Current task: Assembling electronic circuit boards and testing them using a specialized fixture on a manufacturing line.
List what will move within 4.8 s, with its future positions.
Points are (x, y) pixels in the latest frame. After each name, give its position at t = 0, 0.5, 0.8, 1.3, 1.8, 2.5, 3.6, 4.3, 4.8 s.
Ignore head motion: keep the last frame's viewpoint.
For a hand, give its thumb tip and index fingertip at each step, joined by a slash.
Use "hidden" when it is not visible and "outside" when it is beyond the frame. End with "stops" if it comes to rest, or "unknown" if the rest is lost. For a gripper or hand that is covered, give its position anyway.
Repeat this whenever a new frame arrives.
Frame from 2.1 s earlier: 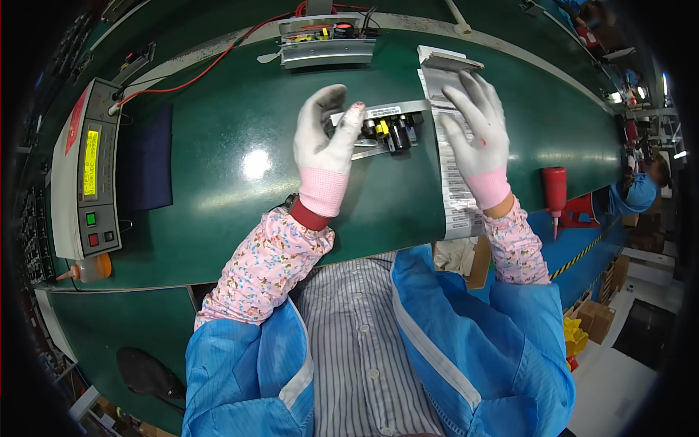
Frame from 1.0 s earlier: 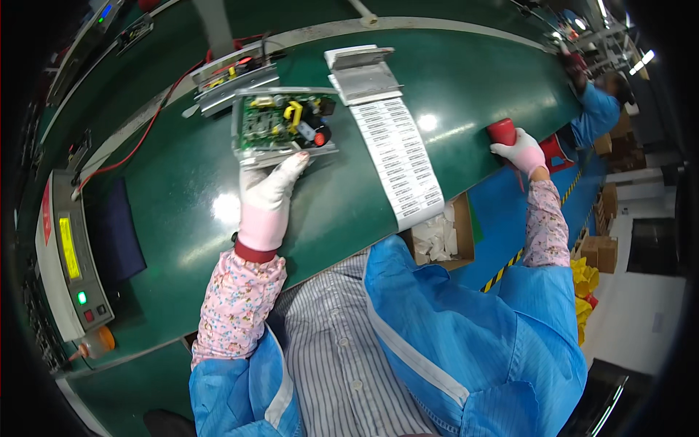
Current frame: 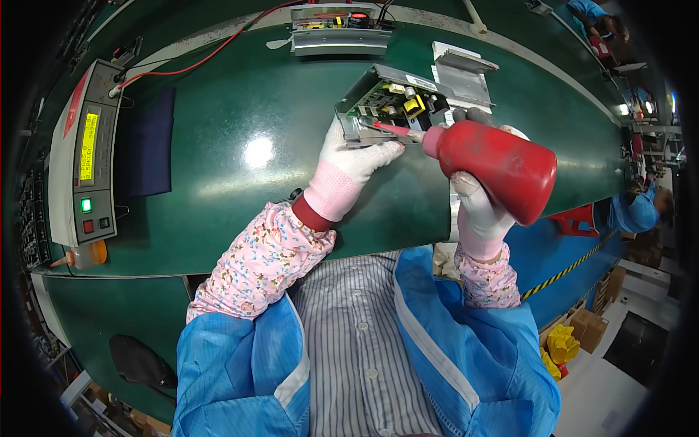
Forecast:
green circuit board in aluminium bracket: (391, 106) (389, 105) (385, 99) (386, 97) (386, 95) (387, 128) (380, 127) (374, 156) (380, 172)
red glue squeeze bottle: (491, 162) (490, 152) (536, 146) (507, 161) (508, 163) (565, 182) (551, 158) (539, 142) (548, 142)
left hand: (394, 147)/(393, 121) (393, 146)/(394, 121) (394, 142)/(387, 110) (383, 129)/(389, 108) (380, 128)/(384, 105) (397, 187)/(385, 81) (354, 143)/(385, 123) (347, 94)/(403, 123) (373, 128)/(397, 147)
right hand: (444, 182)/(506, 133) (458, 174)/(498, 130) (551, 161)/(527, 119) (482, 172)/(515, 144) (484, 172)/(512, 145) (550, 188)/(566, 152) (536, 152)/(548, 139) (521, 150)/(524, 115) (527, 151)/(537, 123)

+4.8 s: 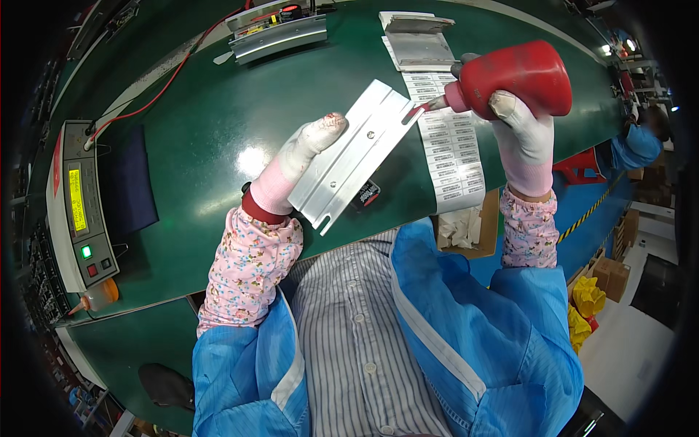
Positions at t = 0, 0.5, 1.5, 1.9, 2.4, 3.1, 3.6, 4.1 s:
green circuit board in aluminium bracket: (349, 156) (359, 137) (342, 130) (342, 130) (342, 130) (318, 108) stops
green circuit board in aluminium bracket: (275, 23) (275, 23) (301, 21) (280, 23) (189, 20) (148, 48) stops
red glue squeeze bottle: (510, 82) (538, 100) (553, 151) stops
black test lead with connector: (315, 0) (315, 0) outside outside (360, 34) (387, 52) (351, 66) (355, 65)
left hand: (327, 114)/(361, 127) (326, 97)/(366, 99) (300, 32)/(294, 4) (294, 37)/(285, 7) (189, 29)/(179, 11) (330, 143)/(327, 126) (331, 134)/(329, 123) (329, 133)/(328, 121)
right hand: (496, 99)/(501, 67) (540, 92)/(530, 92) (308, 11)/(328, 7) (339, 17)/(347, 12) (351, 59)/(355, 55) (366, 72)/(374, 79) (357, 90)/(369, 88) (356, 91)/(370, 91)

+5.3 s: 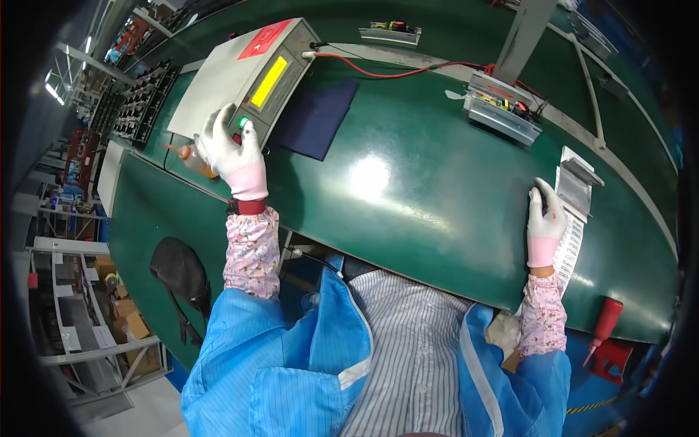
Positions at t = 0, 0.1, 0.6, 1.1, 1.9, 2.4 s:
left hand: (249, 126)/(234, 106) (245, 126)/(231, 107) (432, 159)/(448, 163) (424, 121)/(428, 126) (425, 169)/(436, 157) (427, 162)/(443, 154)
right hand: (534, 194)/(536, 181) (534, 194)/(536, 181) (441, 218)/(452, 173) (468, 209)/(496, 182) (510, 178)/(526, 164) (404, 199)/(413, 197)

